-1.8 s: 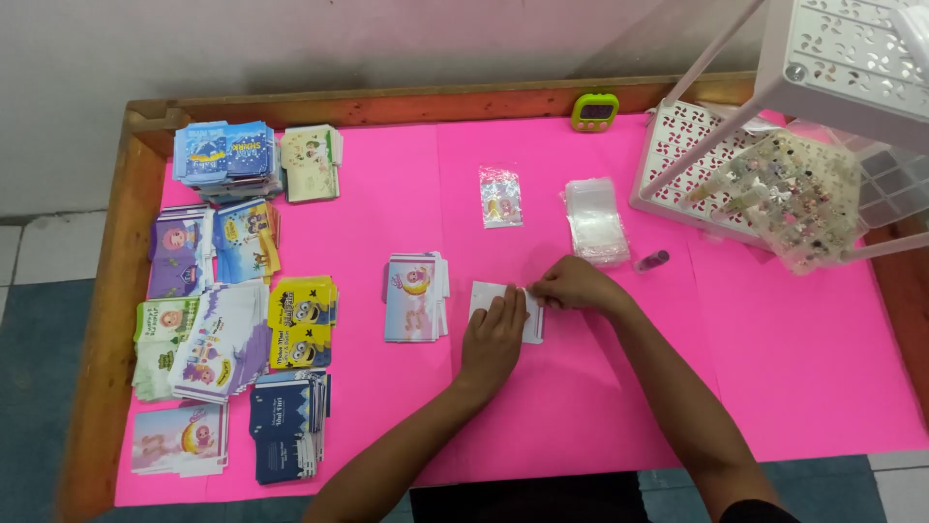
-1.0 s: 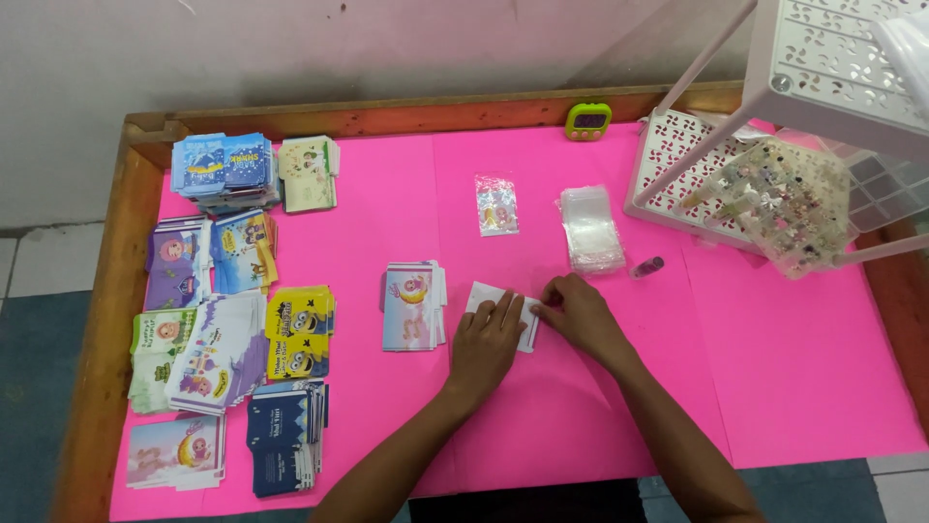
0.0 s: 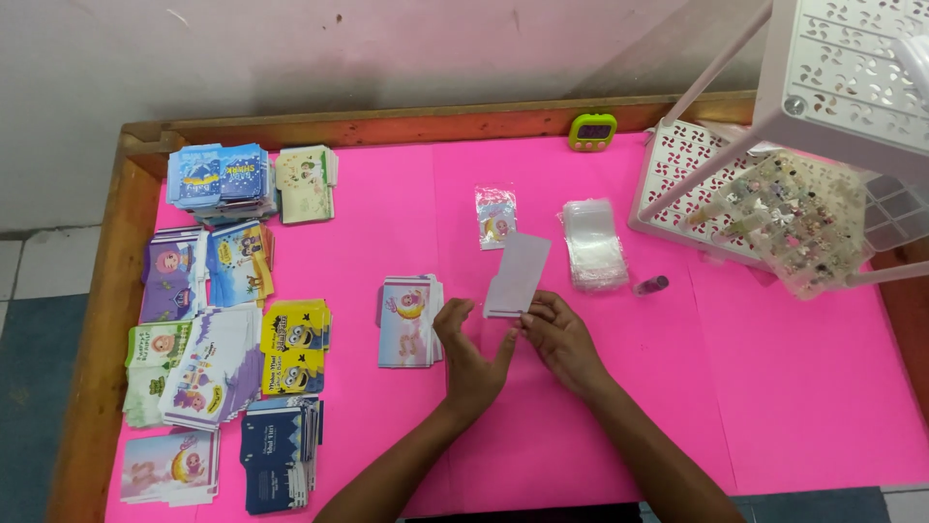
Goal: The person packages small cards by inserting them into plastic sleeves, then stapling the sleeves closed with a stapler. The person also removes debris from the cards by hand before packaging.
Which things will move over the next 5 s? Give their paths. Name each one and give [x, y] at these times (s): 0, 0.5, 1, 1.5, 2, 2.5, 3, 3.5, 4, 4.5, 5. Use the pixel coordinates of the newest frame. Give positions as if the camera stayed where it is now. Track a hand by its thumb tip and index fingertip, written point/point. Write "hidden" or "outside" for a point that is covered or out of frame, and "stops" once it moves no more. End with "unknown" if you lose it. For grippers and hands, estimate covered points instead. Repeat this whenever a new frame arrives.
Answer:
pastel cartoon card with white back: [517, 275] [522, 284] [518, 284] [514, 291] [502, 297] [518, 312] [520, 311] [519, 312] [507, 304] stops
left hand: [512, 329]/[472, 299] [509, 321]/[507, 322] [507, 322]/[502, 327] [509, 327]/[494, 301] [504, 321]/[500, 301] [505, 328]/[498, 308] [501, 322]/[500, 315] [500, 323]/[500, 315] [490, 316]/[489, 310] stops
right hand: [524, 316]/[528, 297] [513, 316]/[524, 321] [549, 296]/[537, 307] [544, 309]/[543, 278] [505, 345]/[501, 294] [517, 320]/[520, 310] [520, 315]/[523, 313] [517, 316]/[522, 312] [522, 319]/[523, 304] [520, 326]/[524, 310] [517, 329]/[524, 313]

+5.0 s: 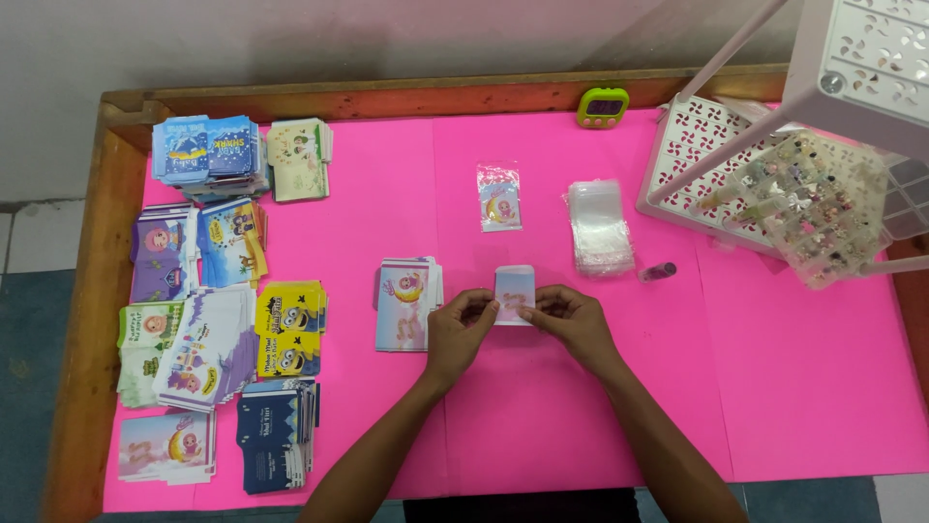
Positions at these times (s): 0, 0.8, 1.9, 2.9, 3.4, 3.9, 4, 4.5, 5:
right hand: [523, 317]/[531, 301] [531, 308]/[532, 302] [529, 309]/[538, 309] [534, 299]/[538, 306] [537, 294]/[537, 295] [526, 314]/[531, 285] [523, 318]/[530, 289] [525, 325]/[531, 292] [530, 307]/[529, 303]

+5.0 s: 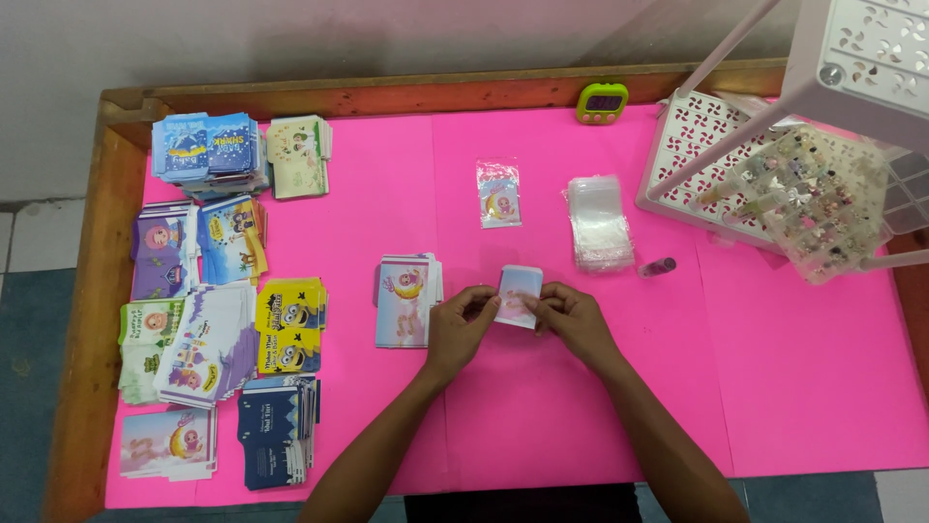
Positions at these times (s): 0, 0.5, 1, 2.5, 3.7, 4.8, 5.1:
pastel cartoon card with white back: [518, 296] [520, 297] [522, 301] [523, 296] [507, 336] [479, 313] [496, 302]
left hand: [497, 302]/[497, 295] [497, 302]/[499, 294] [499, 303]/[501, 296] [499, 303]/[503, 296] [510, 307]/[506, 302] [466, 279]/[468, 284] [493, 299]/[491, 295]
right hand: [530, 304]/[530, 300] [529, 308]/[532, 305] [530, 301]/[535, 311] [547, 285]/[530, 289] [513, 314]/[508, 314] [516, 323]/[518, 335] [527, 300]/[507, 312]

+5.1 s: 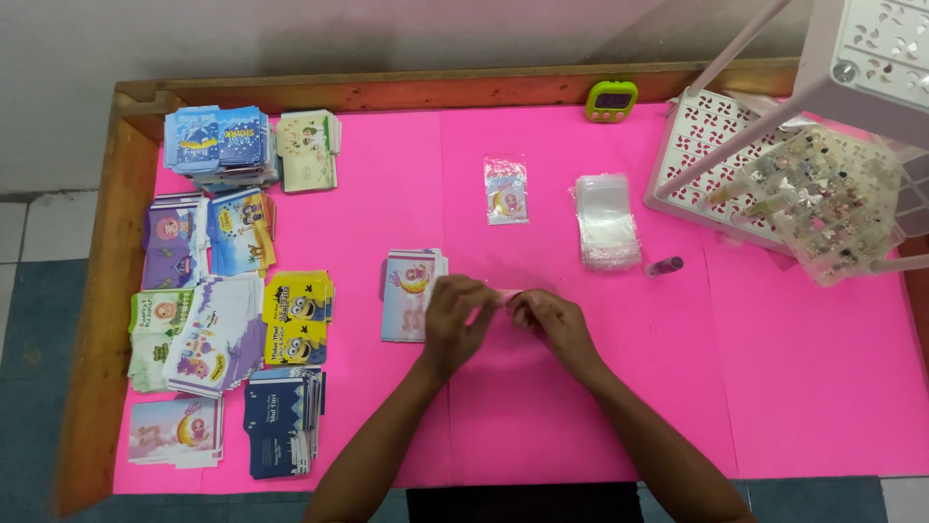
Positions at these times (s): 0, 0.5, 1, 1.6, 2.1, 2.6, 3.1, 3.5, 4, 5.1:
pastel cartoon card with white back: [501, 299] [520, 313] [520, 318] [525, 330] [526, 332] [524, 330] [519, 338] [478, 299] [519, 302] [507, 295]
left hand: [498, 296]/[497, 292] [512, 302]/[498, 275] [513, 301]/[506, 296] [513, 308]/[508, 307] [511, 309]/[507, 308] [512, 309]/[507, 309] [512, 307]/[509, 307] [456, 268]/[460, 274] [503, 296]/[494, 288] [495, 288]/[488, 296]
right hand: [532, 298]/[512, 309] [525, 302]/[522, 301] [521, 304]/[520, 306] [526, 300]/[520, 301] [523, 305]/[518, 300] [528, 305]/[524, 304] [523, 313]/[520, 316] [540, 316]/[542, 326] [527, 301]/[530, 303] [526, 306]/[521, 307]

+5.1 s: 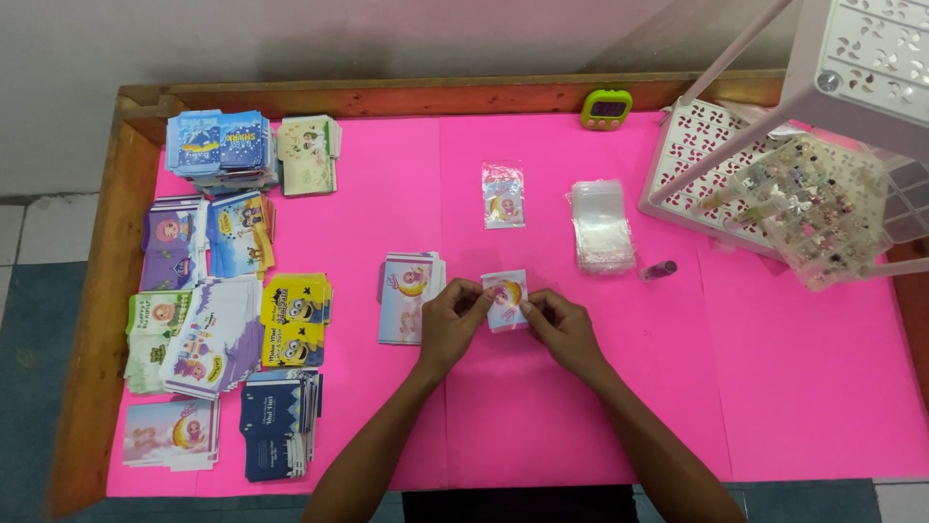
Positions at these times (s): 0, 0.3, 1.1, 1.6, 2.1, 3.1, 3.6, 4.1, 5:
pastel cartoon card with white back: [505, 299] [510, 297] [531, 303] [532, 303] [524, 293] [512, 309] [506, 318] [498, 308] [502, 293]
clear plastic sleeve: hidden hidden hidden [605, 231] [469, 292] [439, 296] [447, 292] [447, 288] [509, 288]
left hand: [493, 292]/[487, 300] [498, 296]/[486, 303] [533, 337]/[536, 316] [531, 335]/[535, 312] [486, 298]/[472, 267] [472, 288]/[470, 267] [482, 296]/[482, 270] [475, 293]/[475, 266] [493, 305]/[491, 294]
right hand: [524, 310]/[519, 312] [533, 300]/[529, 294] [570, 276]/[588, 250] [562, 277]/[602, 249] [495, 353]/[487, 315] [520, 310]/[531, 294] [516, 319]/[521, 300] [520, 314]/[521, 291] [532, 311]/[538, 292]

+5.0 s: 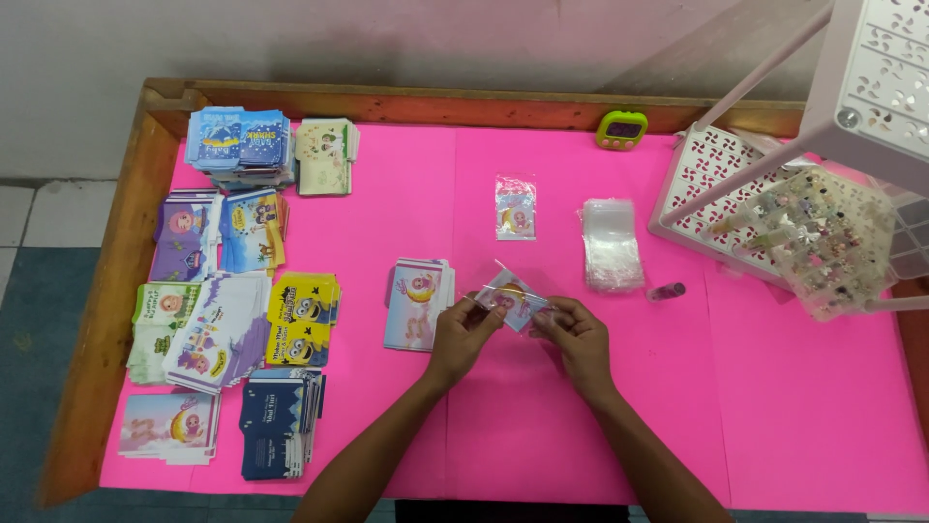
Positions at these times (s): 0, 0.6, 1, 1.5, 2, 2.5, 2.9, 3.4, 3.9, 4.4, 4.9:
pastel cartoon card with white back: [512, 301] [516, 302] [518, 301] [519, 302] [521, 303] [517, 309] [504, 282] [525, 303] [544, 333] [545, 340] [528, 313]
clear plastic sleeve: [520, 296] [531, 306] [534, 307] [535, 309] [534, 307] [529, 308] [507, 276] [523, 282] [547, 316] [538, 317] [522, 300]
left hand: [504, 312]/[502, 301] [504, 312]/[502, 305] [494, 304]/[493, 294] [493, 302]/[492, 296] [497, 303]/[493, 301] [503, 309]/[497, 296] [497, 305]/[491, 292] [506, 312]/[504, 312] [523, 330]/[519, 329] [527, 320]/[523, 318] [497, 299]/[499, 301]
right hand: [542, 320]/[547, 301] [536, 319]/[543, 306] [537, 319]/[545, 309] [538, 323]/[548, 311] [537, 318]/[548, 307] [540, 321]/[547, 308] [589, 295]/[555, 287] [543, 314]/[537, 317] [523, 324]/[525, 323] [520, 337]/[525, 344] [518, 344]/[517, 337]

